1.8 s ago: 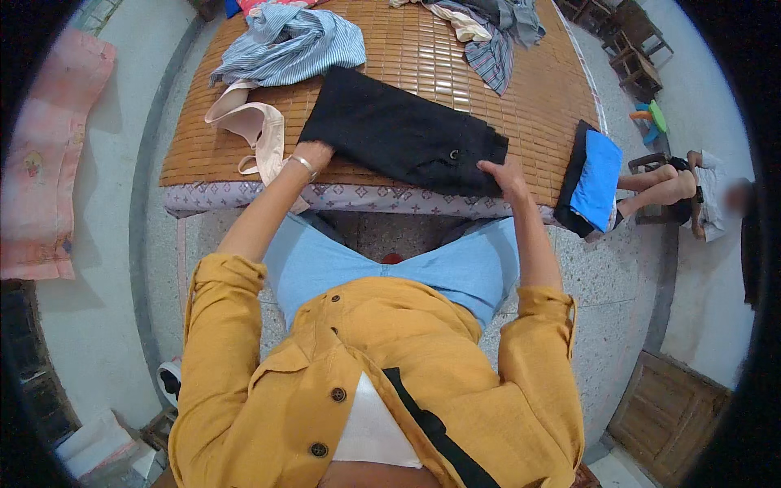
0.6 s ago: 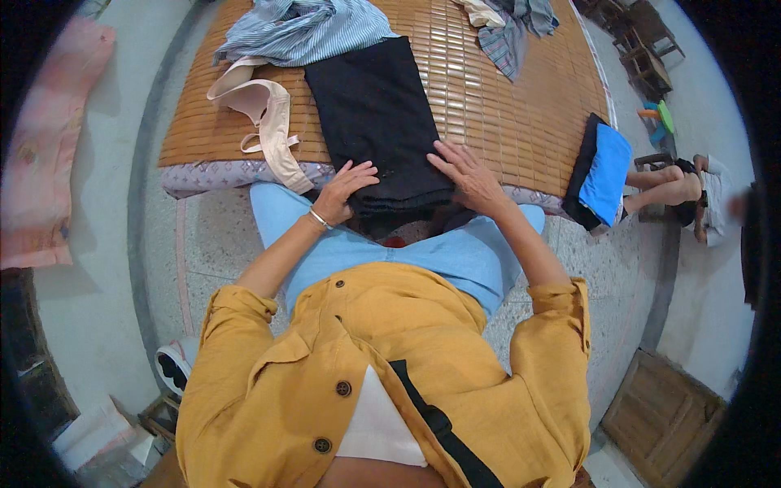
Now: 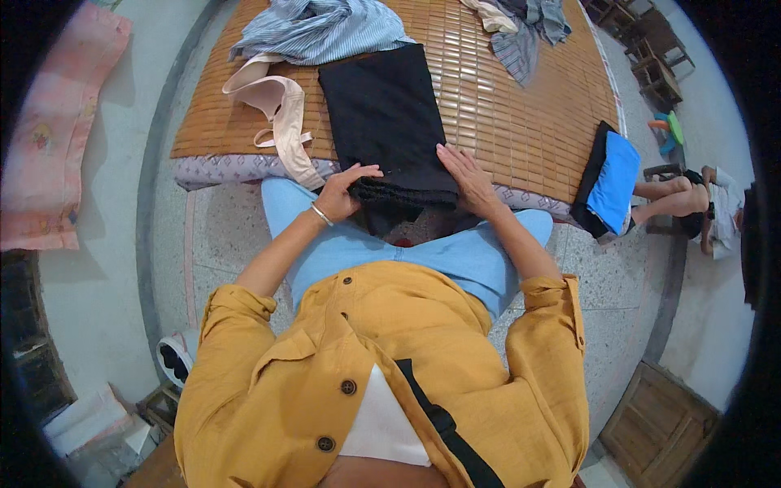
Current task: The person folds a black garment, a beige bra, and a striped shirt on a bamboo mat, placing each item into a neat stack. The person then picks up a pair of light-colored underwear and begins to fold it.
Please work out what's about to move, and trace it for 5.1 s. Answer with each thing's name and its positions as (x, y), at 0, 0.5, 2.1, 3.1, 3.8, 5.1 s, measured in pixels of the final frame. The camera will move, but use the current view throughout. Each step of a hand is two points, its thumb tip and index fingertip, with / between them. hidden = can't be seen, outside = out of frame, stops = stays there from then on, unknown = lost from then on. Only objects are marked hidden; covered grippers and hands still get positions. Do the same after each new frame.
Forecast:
black trousers: (387, 128) (386, 133) (376, 123) (379, 142) (370, 119) (391, 143)
left hand: (368, 195)/(379, 174) (358, 176)/(357, 160) (373, 199)/(372, 144) (341, 192)/(354, 163) (341, 137)/(319, 123) (393, 178)/(393, 173)
right hand: (456, 189)/(439, 152) (438, 178)/(440, 138) (423, 184)/(397, 135) (446, 196)/(413, 160) (414, 108)/(430, 85) (412, 151)/(437, 144)

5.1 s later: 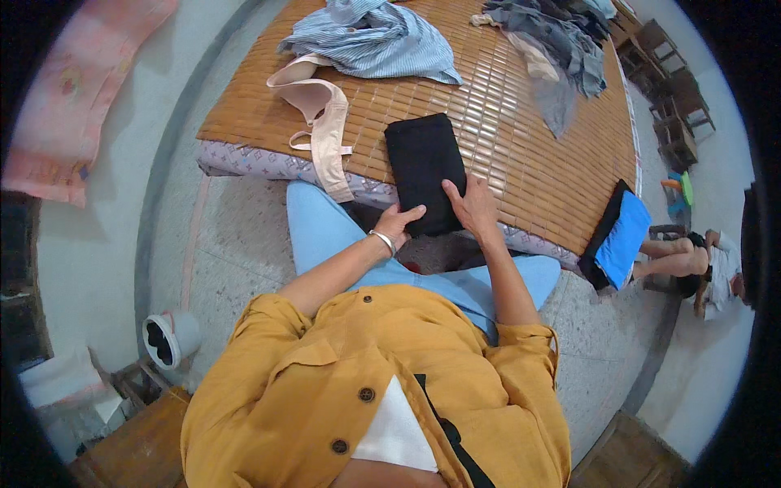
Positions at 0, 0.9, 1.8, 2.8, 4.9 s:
black trousers: (427, 171) (410, 183) (627, 132) (631, 169) (631, 169)
beige bra: (321, 107) (321, 107) (321, 107) (321, 107) (371, 117)
left hand: (421, 204)/(420, 199) (367, 209)/(395, 204) (409, 232)/(421, 189) (414, 232)/(428, 190) (403, 149)/(396, 136)
right hand: (445, 182)/(468, 179) (420, 196)/(424, 180) (644, 143)/(651, 143) (590, 462)/(567, 485) unknown

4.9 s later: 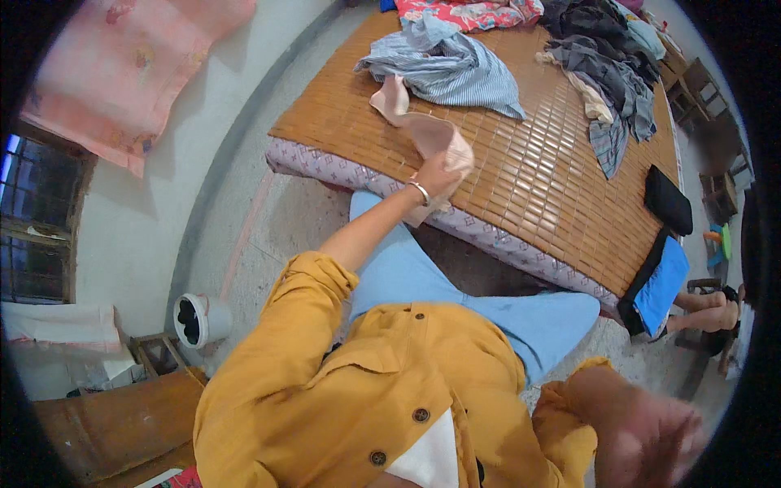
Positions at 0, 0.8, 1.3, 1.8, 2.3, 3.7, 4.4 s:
beige bra: (433, 140) (529, 223) (593, 314) (580, 268) (553, 213) (529, 240) (547, 238)
blue and white striped shirt: (439, 67) (457, 90) (471, 97) (496, 109) stops
left hand: (460, 175)/(454, 162) (472, 192)/(468, 180) (445, 157)/(447, 150) (534, 269)/(574, 218) (520, 171)/(526, 176) (518, 203)/(517, 191) (502, 188)/(528, 172)

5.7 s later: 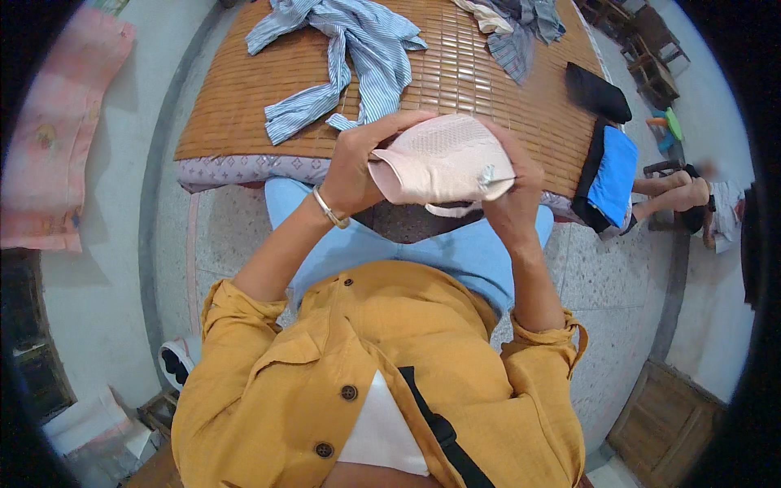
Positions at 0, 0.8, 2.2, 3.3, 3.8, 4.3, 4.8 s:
beige bra: (442, 162) (374, 116) (413, 158) (449, 158) (454, 168) (500, 151) (612, 104)
left hand: (426, 170)/(427, 122) (360, 104)/(362, 87) (409, 154)/(411, 143) (437, 206)/(429, 149) (444, 163)/(437, 142) (476, 153)/(463, 125) (429, 204)/(450, 157)
right hand: (467, 162)/(476, 120) (402, 237)/(398, 222) (446, 169)/(460, 134) (442, 159)/(441, 155) (469, 166)/(457, 151) (507, 158)/(505, 145) (623, 109)/(624, 105)

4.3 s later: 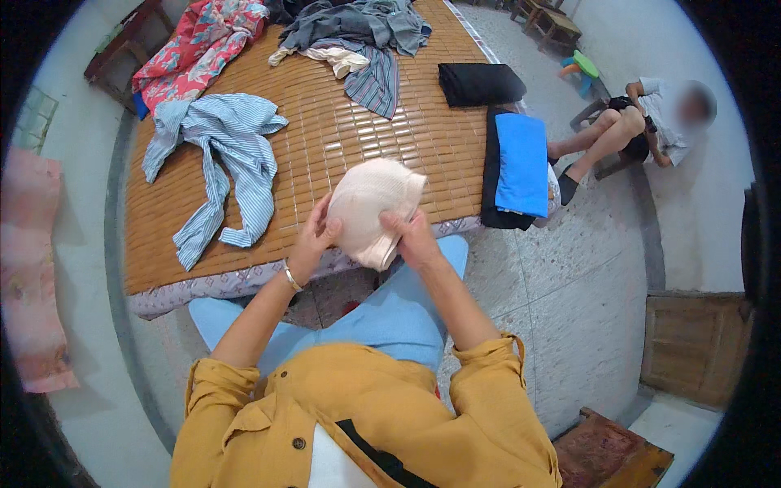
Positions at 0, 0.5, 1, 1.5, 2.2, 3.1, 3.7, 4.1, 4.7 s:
beige bra: (375, 210) (486, 67) (482, 43) (488, 46) (530, 143) (511, 135) (506, 151) (499, 152) (353, 239)
left hand: (346, 226)/(334, 196) (341, 275)/(342, 225) (336, 280)/(338, 233) unknown
right hand: (382, 216)/(380, 199) (510, 90)/(512, 84) (500, 57)/(504, 58) (510, 65)/(510, 61) (546, 157)/(547, 155) (518, 167)/(543, 145) (497, 146)/(517, 118) (502, 157)/(523, 127) (329, 224)/(336, 200)

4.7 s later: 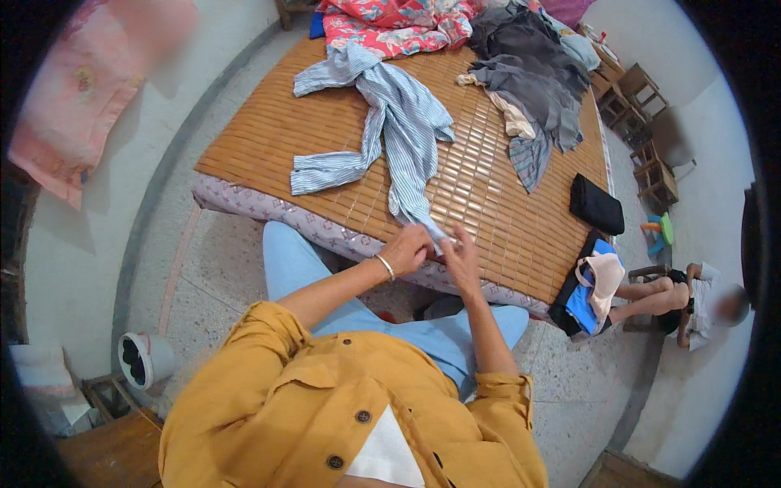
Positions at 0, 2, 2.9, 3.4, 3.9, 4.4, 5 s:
blue and white striped shirt: (397, 122) (391, 196) (387, 190) (387, 208) (388, 206) (392, 217) (390, 228)
left hand: (420, 251)/(426, 241) (168, 168)/(174, 163) (379, 271)/(379, 263) (383, 250)/(390, 238) (368, 250)/(371, 237) (379, 262)/(380, 268) (412, 272)/(409, 278)
right hand: (443, 241)/(455, 225) (613, 206)/(612, 200) (432, 244)/(435, 230) (429, 285)/(421, 275) (438, 272)/(437, 265) (457, 260)/(452, 261) (443, 258)/(438, 263)

